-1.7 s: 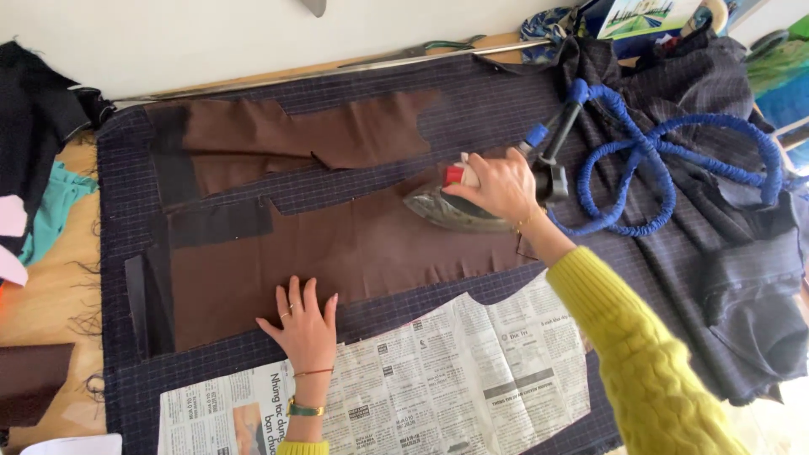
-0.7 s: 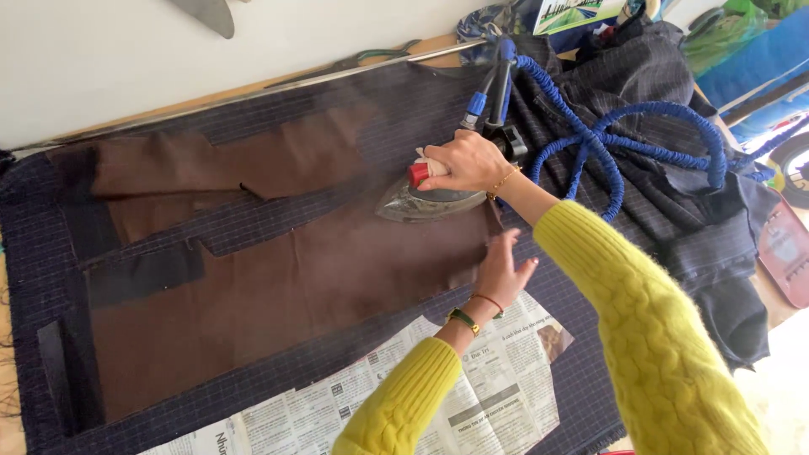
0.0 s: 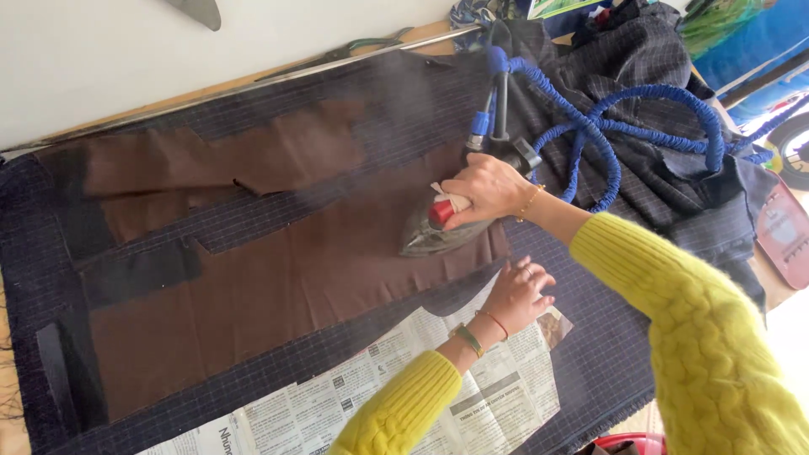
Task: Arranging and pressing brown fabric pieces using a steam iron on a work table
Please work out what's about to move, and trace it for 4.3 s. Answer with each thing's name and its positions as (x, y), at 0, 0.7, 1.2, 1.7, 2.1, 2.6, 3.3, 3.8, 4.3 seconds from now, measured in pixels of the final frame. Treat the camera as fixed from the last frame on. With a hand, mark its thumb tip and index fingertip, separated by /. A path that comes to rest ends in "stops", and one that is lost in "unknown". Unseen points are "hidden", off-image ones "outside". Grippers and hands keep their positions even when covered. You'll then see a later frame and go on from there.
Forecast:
steam iron with blue hose: (463, 215) (491, 227) (469, 172) (462, 182) (469, 250) (448, 262) (406, 236) (389, 231) (280, 287)
left hand: (551, 299)/(553, 283) (474, 323)/(468, 296) (413, 309)/(400, 276) (404, 318)/(394, 282) (389, 328)/(378, 294) (335, 338)/(309, 320) (166, 377)/(120, 388) (116, 393)/(69, 416) (92, 399)/(40, 418)
right hand: (446, 236)/(450, 195) (463, 223)/(487, 197) (444, 151)/(470, 129) (436, 175)/(458, 148) (457, 271)/(470, 229) (428, 282)/(443, 241) (370, 234)/(396, 202) (356, 232)/(379, 195) (234, 296)/(252, 252)

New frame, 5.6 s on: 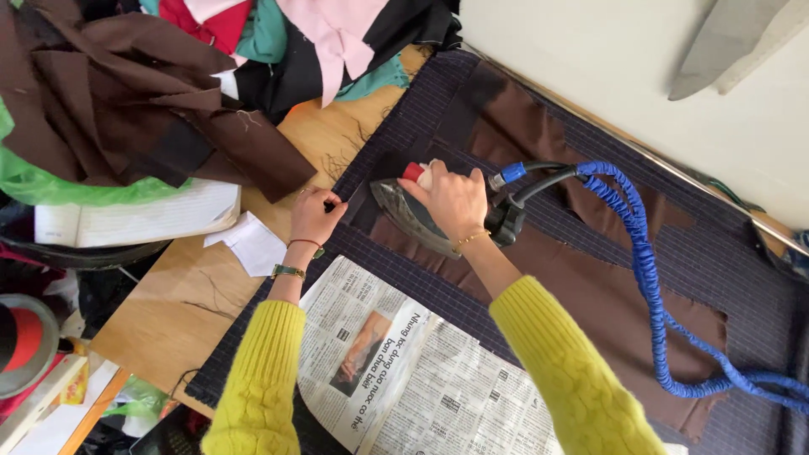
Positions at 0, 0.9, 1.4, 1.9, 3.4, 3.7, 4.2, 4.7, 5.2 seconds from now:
steam iron with blue hose: (436, 215) (407, 229) (419, 204) (468, 226) (566, 303) (601, 321) (588, 308) (587, 290) (565, 252)
large brown fabric panel with black patches: (525, 276) (525, 276) (525, 276) (525, 276) (515, 263) (514, 264) (508, 262) (509, 262) (499, 261)
left hand: (347, 205)/(339, 203) (329, 249)/(319, 235) (368, 255)/(355, 232) (385, 263)/(376, 233) (372, 185)/(361, 181) (372, 174)/(362, 173) (380, 171)/(359, 176) (399, 156)/(399, 150) (435, 188)/(430, 156)
right hand: (400, 184)/(436, 176) (366, 214)/(399, 192) (380, 177)/(417, 161) (434, 202)/(466, 183) (541, 289)/(572, 263) (579, 309)/(619, 297) (562, 296)/(598, 285) (559, 270)/(596, 264) (542, 226)/(575, 217)

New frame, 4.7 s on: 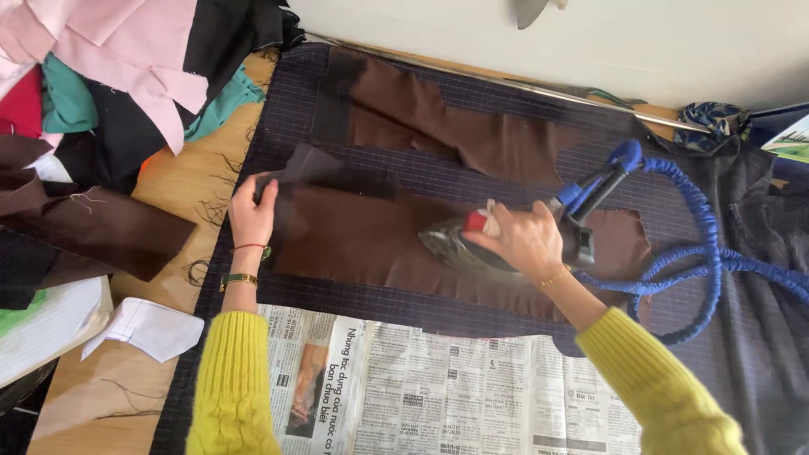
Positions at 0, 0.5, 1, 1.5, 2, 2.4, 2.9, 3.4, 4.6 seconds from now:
steam iron with blue hose: (496, 246) (466, 217) (462, 273) (461, 262) (504, 270) (568, 297) (558, 272) (424, 231) (479, 252)
left hand: (275, 179)/(274, 172) (326, 197)/(305, 168) (363, 230)/(346, 198) (336, 226)/(314, 195) (336, 226)/(314, 196) (336, 225)/(315, 195) (351, 222)/(336, 194) (331, 206)/(314, 179) (299, 219)/(275, 192)
right hand: (465, 237)/(496, 218) (435, 200)/(464, 180) (429, 273)/(455, 244) (426, 253)/(454, 225) (475, 263)/(501, 237) (544, 295)/(575, 276) (528, 246)/(563, 236) (384, 212)/(418, 189) (446, 228)/(477, 209)

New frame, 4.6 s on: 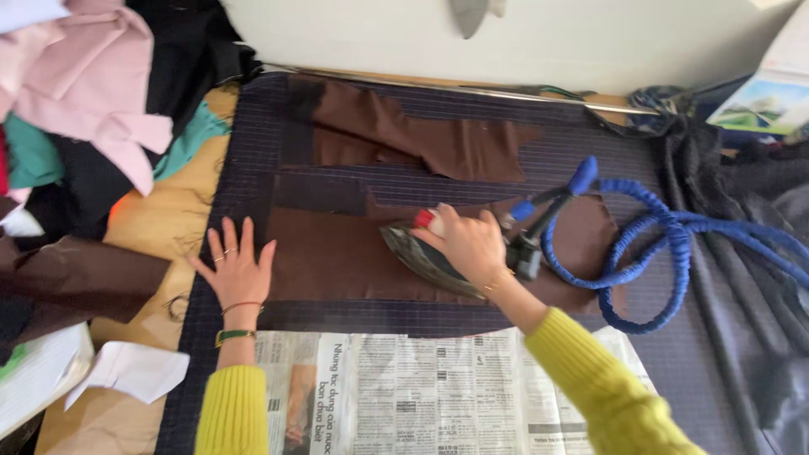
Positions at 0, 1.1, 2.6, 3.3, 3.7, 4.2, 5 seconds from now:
steam iron with blue hose: (450, 254) (545, 270) (432, 295) (577, 283) (575, 259) (562, 275) (607, 232)
left hand: (274, 244)/(248, 221) (272, 244)/(248, 220) (321, 267)/(301, 237) stops
right hand: (415, 235)/(443, 213) (516, 257)/(540, 228) (393, 291)/(414, 256) (557, 275)/(581, 254) (549, 222)/(586, 223) (533, 248)/(566, 236) (593, 200)/(626, 194)

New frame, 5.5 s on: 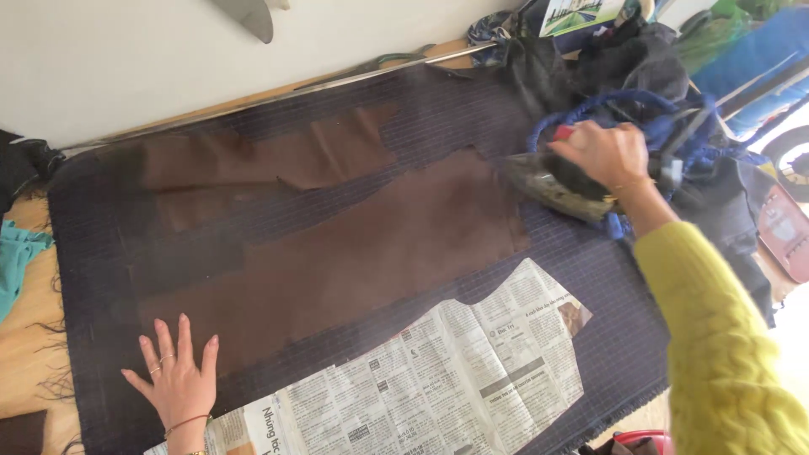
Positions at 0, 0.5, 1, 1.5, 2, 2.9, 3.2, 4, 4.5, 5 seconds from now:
steam iron with blue hose: (576, 181) (581, 195) (500, 196) (503, 170) (515, 213) (487, 229) (517, 237) (476, 240) (509, 242) (507, 194)
left hand: (216, 340)/(184, 317) (215, 339)/(183, 317) (215, 340)/(182, 317) (215, 340)/(182, 317) (214, 342)/(182, 318) (214, 341)/(182, 318) (215, 343)/(182, 318) (213, 345)/(182, 319) (195, 331)/(159, 313) (271, 310)/(247, 280)
right hand: (553, 147)/(588, 141) (559, 158)/(589, 157) (479, 159)/(511, 159) (484, 127)/(512, 133) (494, 200)/(516, 187) (473, 236)/(472, 197) (500, 244)/(515, 217) (452, 239)/(468, 207) (492, 240)/(508, 212) (484, 165)/(516, 160)

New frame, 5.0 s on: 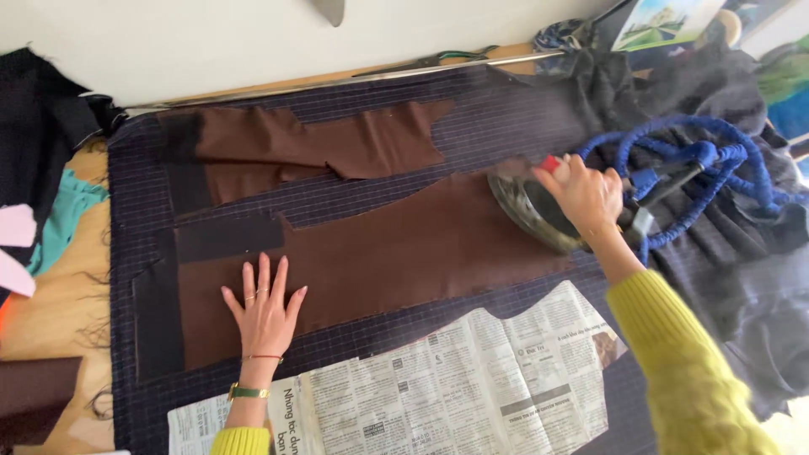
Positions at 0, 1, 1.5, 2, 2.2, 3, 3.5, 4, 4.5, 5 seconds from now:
steam iron with blue hose: (556, 209) (469, 269) (426, 296) (346, 299) (336, 282) (312, 323) (307, 312) (435, 250) (521, 193) (553, 168)
left hand: (304, 291)/(285, 258) (194, 339)/(156, 321) (194, 340)/(154, 343) (182, 346)/(152, 348) (181, 349)/(146, 353) (166, 352)/(131, 362) (168, 352)/(137, 356) (169, 352)/(138, 356) (159, 357)/(134, 358) (158, 358)/(131, 358)
right hand: (537, 176)/(571, 175) (449, 275)/(473, 243) (388, 300)/(412, 273) (304, 299)/(333, 266) (284, 278)/(320, 248) (267, 331)/(289, 290) (258, 316)/(292, 283) (391, 231)/(422, 211) (498, 159)/(531, 159) (536, 131)/(569, 133)

